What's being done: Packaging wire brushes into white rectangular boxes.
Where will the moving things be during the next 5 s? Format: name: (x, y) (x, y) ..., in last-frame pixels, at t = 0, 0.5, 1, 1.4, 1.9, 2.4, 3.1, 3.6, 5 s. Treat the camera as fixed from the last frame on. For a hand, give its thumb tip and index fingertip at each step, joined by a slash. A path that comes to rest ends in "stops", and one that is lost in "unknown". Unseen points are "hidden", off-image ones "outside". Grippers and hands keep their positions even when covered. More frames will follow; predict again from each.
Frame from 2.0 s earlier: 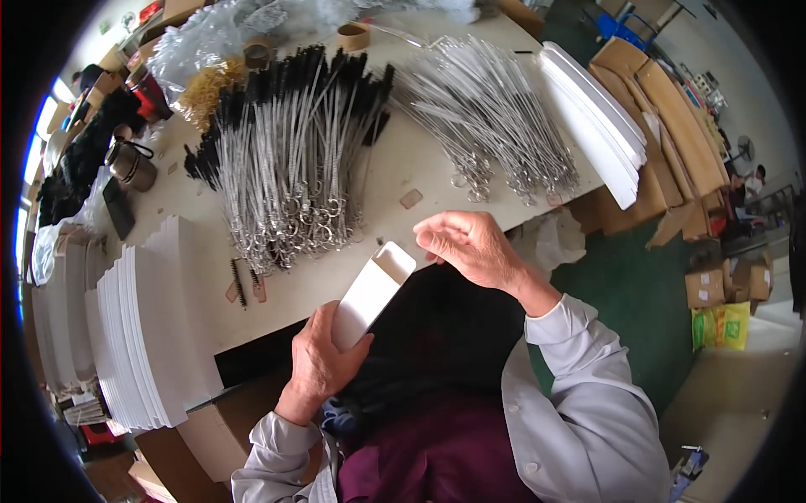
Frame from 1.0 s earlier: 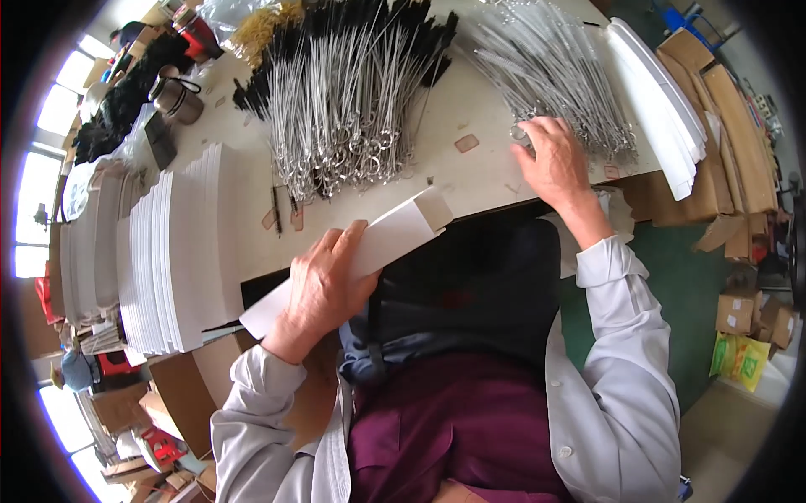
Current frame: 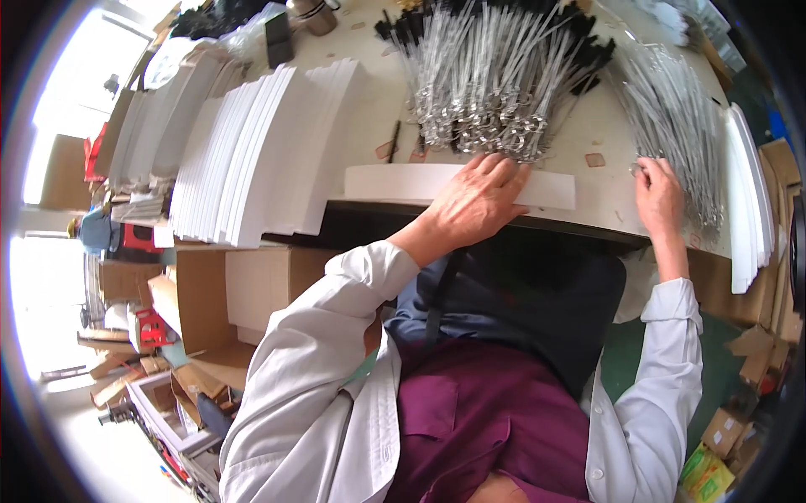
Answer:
long white cardboard box: (456, 184) (442, 184) (476, 218) (502, 264) (511, 262) (507, 273) (503, 283) (507, 288) (500, 283)
left hand: (521, 213)/(526, 169) (506, 213)/(510, 169) (456, 231)/(468, 194) (477, 287)/(492, 234) (507, 289)/(519, 217) (511, 293)/(515, 241) (511, 299)/(507, 255) (510, 301)/(508, 264) (507, 297)/(502, 258)
right hand: (640, 169)/(641, 163) (643, 165)/(647, 165) (619, 198)/(611, 185) (551, 251)/(545, 241) (535, 265)/(556, 243) (519, 273)/(518, 275) (520, 281)/(522, 266) (519, 278)/(518, 277) (507, 287)/(511, 263)

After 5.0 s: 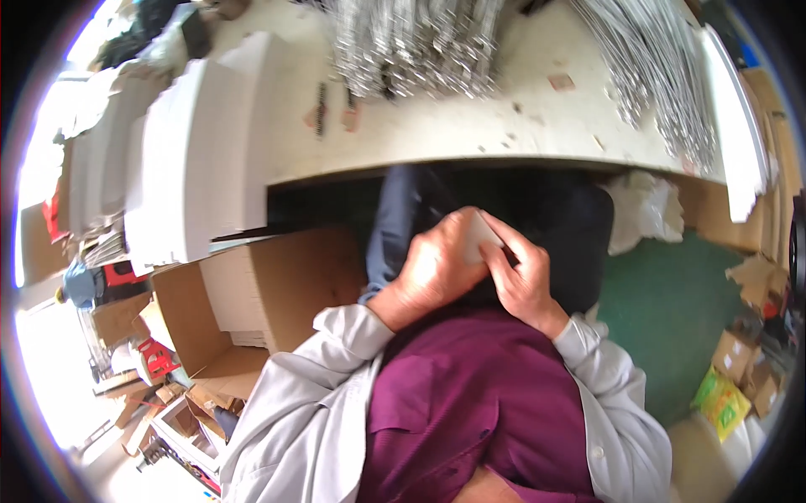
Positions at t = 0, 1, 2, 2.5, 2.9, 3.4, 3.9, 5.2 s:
long white cardboard box: (477, 238) (294, 160) (292, 143) stops
small bunch of black-tipped wire brushes: hidden hidden hidden hidden hidden (340, 10) (543, 79) (585, 150)
left hand: (489, 251)/(475, 208) (341, 55)/(319, 53) (358, 24)/(354, 35) (351, 3)/(355, 9) outside/(364, 1) (311, 77)/(337, 94) (460, 128)/(476, 157) (491, 189)/(490, 191)
right hand: (486, 241)/(487, 213) (545, 139)/(546, 135) (544, 143)/(545, 136) (481, 96)/(482, 72) (370, 55)/(372, 15) (374, 42)/(372, 5) (546, 61)/(515, 60) (604, 129)/(572, 128)

